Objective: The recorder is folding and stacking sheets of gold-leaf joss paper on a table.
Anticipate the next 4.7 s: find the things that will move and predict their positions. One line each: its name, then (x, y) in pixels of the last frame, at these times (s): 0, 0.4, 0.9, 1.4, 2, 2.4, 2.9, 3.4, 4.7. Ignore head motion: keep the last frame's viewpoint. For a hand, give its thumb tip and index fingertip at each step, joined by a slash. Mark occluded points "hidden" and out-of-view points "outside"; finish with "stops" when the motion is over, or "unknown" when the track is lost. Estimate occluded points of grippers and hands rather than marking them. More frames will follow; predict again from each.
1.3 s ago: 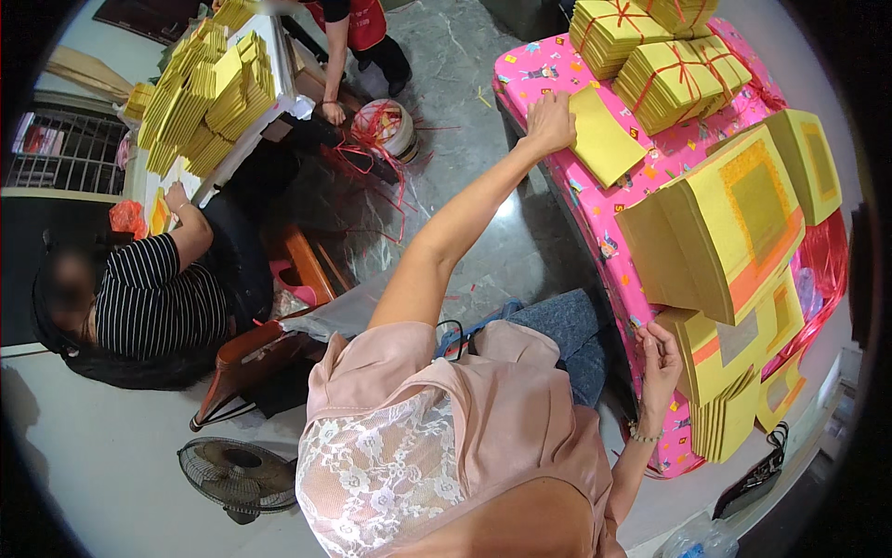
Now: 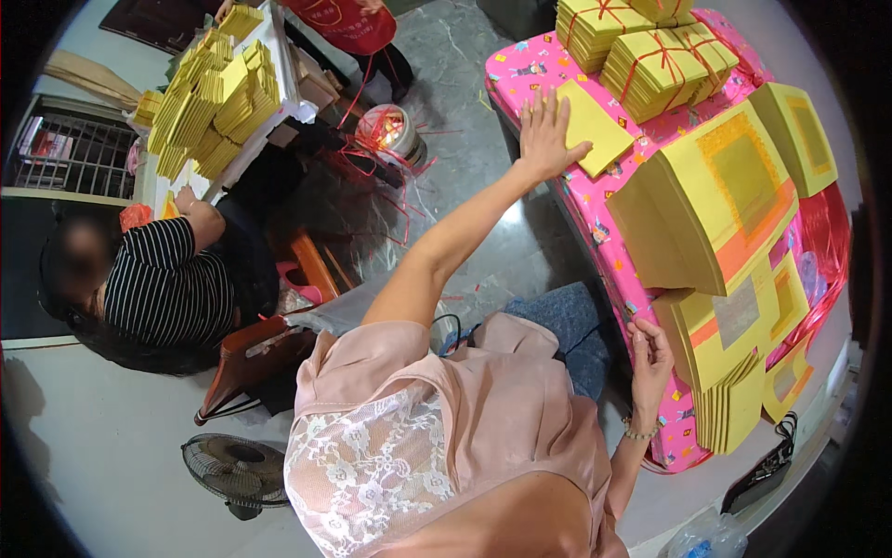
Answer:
folded yellow joss paper: (591, 128) (610, 121) stops
gold-leaf joss paper sheet with orange stripe: (736, 187) (736, 187) (736, 187) (736, 187) (739, 181) (740, 179) (732, 175) (742, 184) (756, 162)
left hand: (588, 146)/(564, 98) (600, 167)/(582, 112) (583, 137)/(569, 98) (640, 144)/(658, 127) (670, 192)/(686, 180) (677, 190)/(689, 180) (728, 63)/(728, 46) (692, 223)/(707, 196) (739, 162)/(784, 150)
right hand: (638, 331)/(636, 320) (635, 333)/(634, 321) (689, 344)/(695, 333) (702, 274)/(726, 257) (717, 259)/(719, 259) (719, 250)/(715, 256) (709, 264)/(712, 265) (716, 250)/(713, 256) (777, 207)/(775, 201)

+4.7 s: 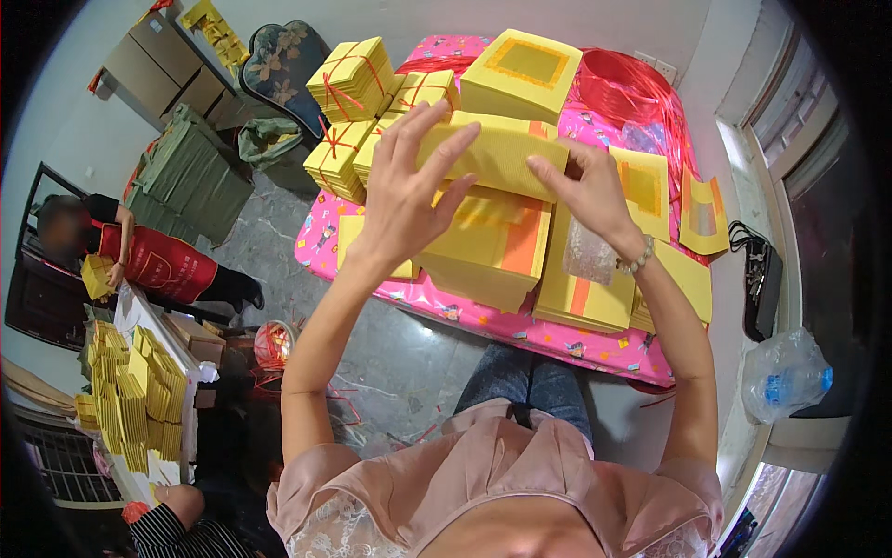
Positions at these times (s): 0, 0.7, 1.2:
left hand: (466, 179)/(479, 133) (514, 204)/(512, 144) (516, 202)/(514, 142)
right hand: (531, 162)/(532, 156) (521, 104)/(526, 102) (500, 109)/(497, 111)

